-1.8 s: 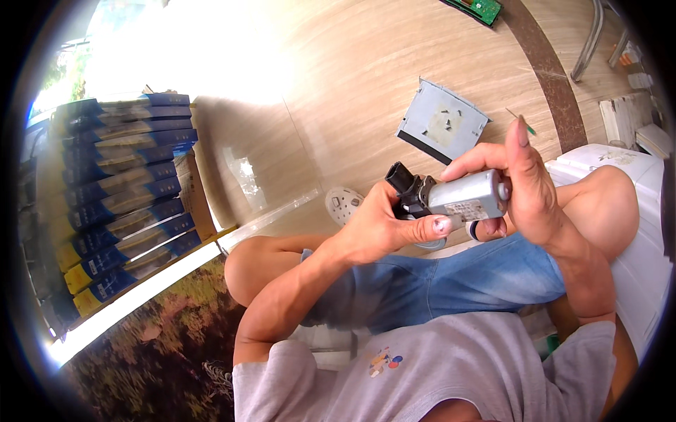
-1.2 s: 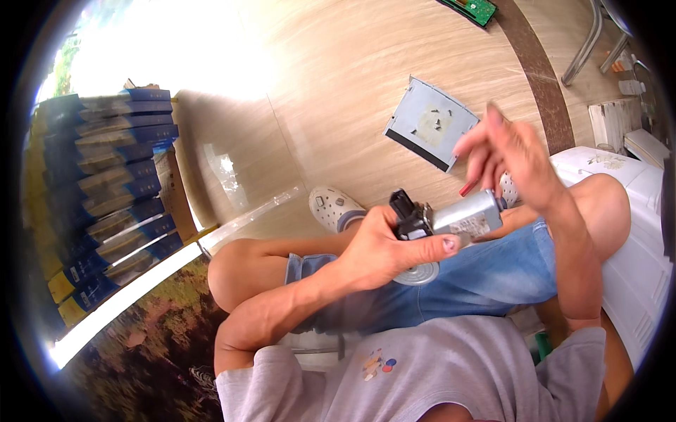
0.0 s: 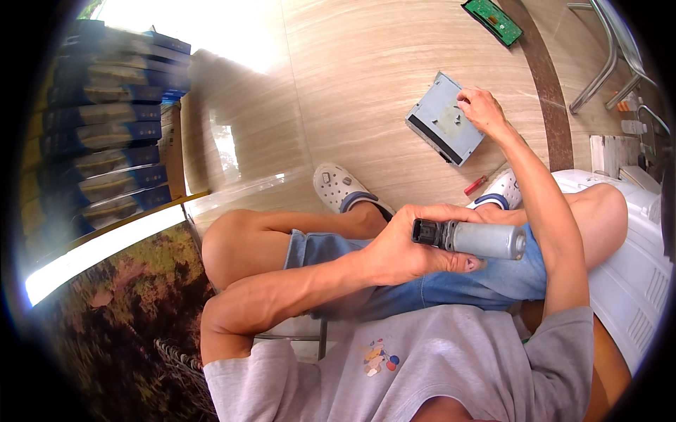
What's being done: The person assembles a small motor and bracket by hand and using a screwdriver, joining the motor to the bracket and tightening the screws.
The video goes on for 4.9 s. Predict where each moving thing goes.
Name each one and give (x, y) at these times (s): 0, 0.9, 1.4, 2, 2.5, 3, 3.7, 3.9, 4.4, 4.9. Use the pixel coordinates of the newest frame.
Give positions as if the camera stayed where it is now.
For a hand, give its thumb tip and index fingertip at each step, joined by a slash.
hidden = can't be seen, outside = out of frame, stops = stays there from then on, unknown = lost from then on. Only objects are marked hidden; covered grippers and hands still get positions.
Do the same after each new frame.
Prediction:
silver motor with black gear housing: (456, 236) (455, 211) (465, 192) (462, 202) (453, 211) (451, 220) (453, 223) (453, 221) (435, 223) (456, 220)
small dark screw: (457, 107) hidden hidden hidden hidden hidden hidden (477, 214) stops
left hand: (475, 267)/(484, 226) (479, 238)/(475, 201) (484, 218)/(475, 195) (484, 220)/(475, 216) (472, 227)/(464, 212) (470, 238)/(463, 226) (478, 242)/(470, 232) (477, 244)/(471, 229) (472, 243)/(467, 229) (478, 244)/(468, 232)
right hand: (459, 101)/(458, 99) (457, 74)/(460, 77) (500, 172)/(498, 161) (494, 199)/(482, 174) (500, 219)/(489, 190) (502, 223)/(485, 195) (495, 220)/(484, 198) (492, 218)/(479, 194) (495, 225)/(499, 211) (497, 218)/(484, 198)

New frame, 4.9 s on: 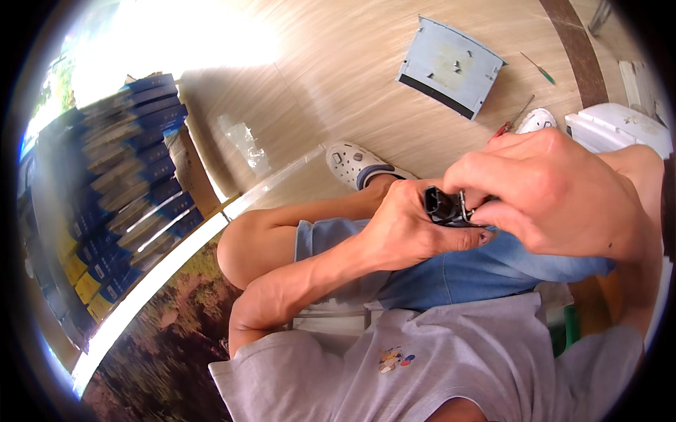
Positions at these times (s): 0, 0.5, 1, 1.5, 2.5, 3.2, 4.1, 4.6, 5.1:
silver motor with black gear housing: (456, 208) (465, 201) (465, 202) (463, 203) (460, 196) (465, 195) (467, 195) stops
left hand: (482, 236)/(472, 219) (480, 230)/(460, 214) (484, 232)/(470, 211) (484, 232)/(470, 211) (478, 229)/(471, 198) (481, 236)/(467, 214) (479, 232)/(465, 210) (474, 232)/(463, 207) (475, 238)/(459, 211)
right hand: (500, 210)/(475, 192) (489, 208)/(462, 175) (488, 210)/(472, 188) (486, 212)/(471, 185) (471, 213)/(478, 187) (460, 214)/(467, 173) (486, 211)/(454, 161) (482, 211)/(456, 164) (480, 199)/(450, 155)

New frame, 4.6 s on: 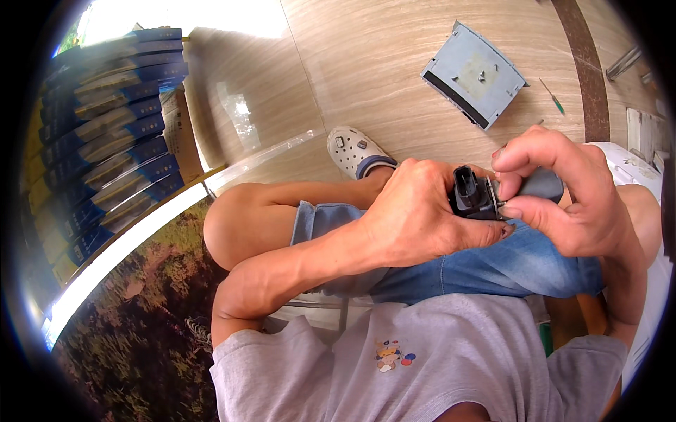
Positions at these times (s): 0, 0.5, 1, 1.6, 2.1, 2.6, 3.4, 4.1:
silver motor with black gear housing: (488, 195) (490, 199) (491, 194) (494, 196) (563, 276) (567, 265) (514, 16) (535, 95)
red-handled screwdriver: (516, 142) (516, 142) (516, 142) (516, 142) (506, 142) (501, 142) hidden hidden
left hand: (493, 233)/(482, 208) (490, 239)/(474, 211) (491, 237)/(479, 211) (505, 246)/(494, 211) (545, 343)/(581, 270) (576, 399)/(599, 263) (585, 61)/(536, 46) (579, 139)/(552, 105)
right hand: (510, 211)/(503, 161) (513, 199)/(493, 152) (521, 212)/(490, 153) (525, 130)/(518, 115) (496, 178)/(499, 156) (496, 151)/(508, 135) unknown

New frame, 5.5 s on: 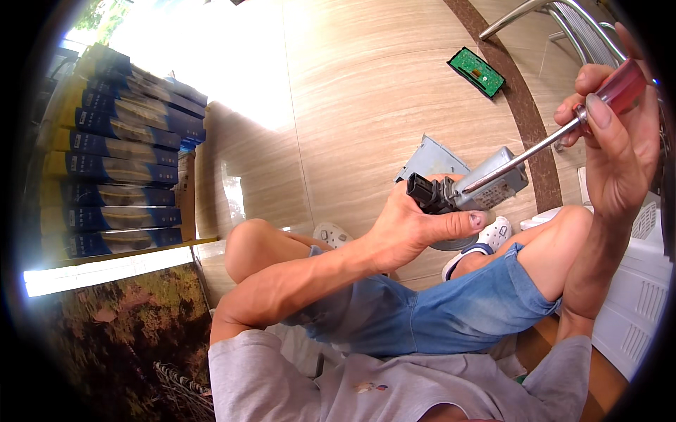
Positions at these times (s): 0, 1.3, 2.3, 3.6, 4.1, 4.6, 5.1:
red-handled screwdriver: (570, 126) (564, 131) (572, 143) (563, 143) stops
right hand: (597, 102)/(600, 36) (592, 100)/(595, 40) (607, 106)/(602, 45) (600, 113)/(593, 51) (597, 121)/(585, 58) (605, 121)/(591, 64) (604, 124)/(589, 72)

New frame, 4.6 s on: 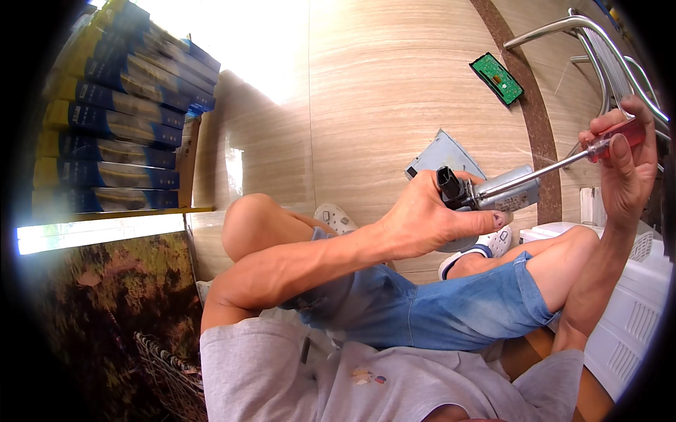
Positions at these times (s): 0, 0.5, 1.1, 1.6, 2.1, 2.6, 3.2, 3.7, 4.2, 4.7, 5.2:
silver motor with black gear housing: (477, 193) (473, 191) (470, 197) (469, 192) (476, 194) (472, 194) (469, 197) (469, 192) (470, 205) (452, 184) (411, 105)
red-handled screwdriver: (579, 157) (579, 156) (575, 164) (574, 164) (579, 167) (574, 169) (569, 171) (573, 167) (569, 173) (560, 164) (584, 130)
small dark screw: (480, 196) (475, 195) (472, 205) (471, 197) (478, 200) (474, 199) (470, 204) (471, 200) (472, 213) (455, 187) hidden
left hand: (503, 220)/(491, 205) (498, 218)/(486, 204) (491, 226)/(478, 204) (493, 217)/(480, 200) (494, 221)/(481, 199) (495, 221)/(481, 199) (488, 224)/(476, 201) (486, 221)/(473, 198) (479, 232)/(465, 198) (472, 209)/(459, 186) (444, 97)/(428, 105)
right hand: (620, 140)/(613, 88) (619, 142)/(609, 95) (620, 151)/(611, 99) (619, 165)/(615, 115) (618, 160)/(613, 112) (621, 160)/(615, 117) (612, 158)/(605, 122) (614, 161)/(610, 114) (611, 158)/(602, 102) (603, 155)/(598, 128) (610, 112)/(600, 93)

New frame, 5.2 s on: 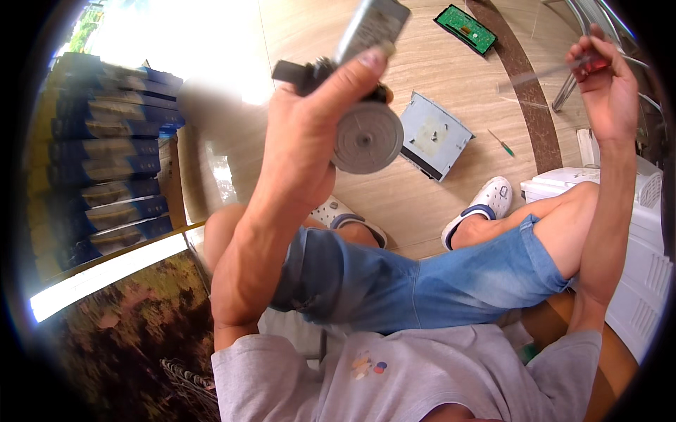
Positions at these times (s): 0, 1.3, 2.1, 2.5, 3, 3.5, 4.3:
silver motor with black gear housing: (346, 76) (355, 69) (379, 105) (390, 123) (397, 126) (402, 132) (405, 140)
red-handled screwdriver: (568, 66) hidden (512, 124) (505, 144) (495, 149) (496, 146) (501, 147)
small dark screw: hidden hidden (458, 66) (427, 129) (423, 134) (426, 141) (427, 153)
left hand: (376, 57)/(372, 70) (397, 63)/(390, 79) (298, 74)/(411, 96) (308, 111)/(416, 118) (334, 100)/(419, 112) (345, 103)/(424, 116) (347, 117)/(429, 133)
right hand: (593, 44)/(578, 24) (448, 121)/(444, 118) (466, 66)/(460, 57) (445, 136)/(446, 122) (439, 139)/(436, 121) (441, 148)/(435, 129) (441, 162)/(434, 139)

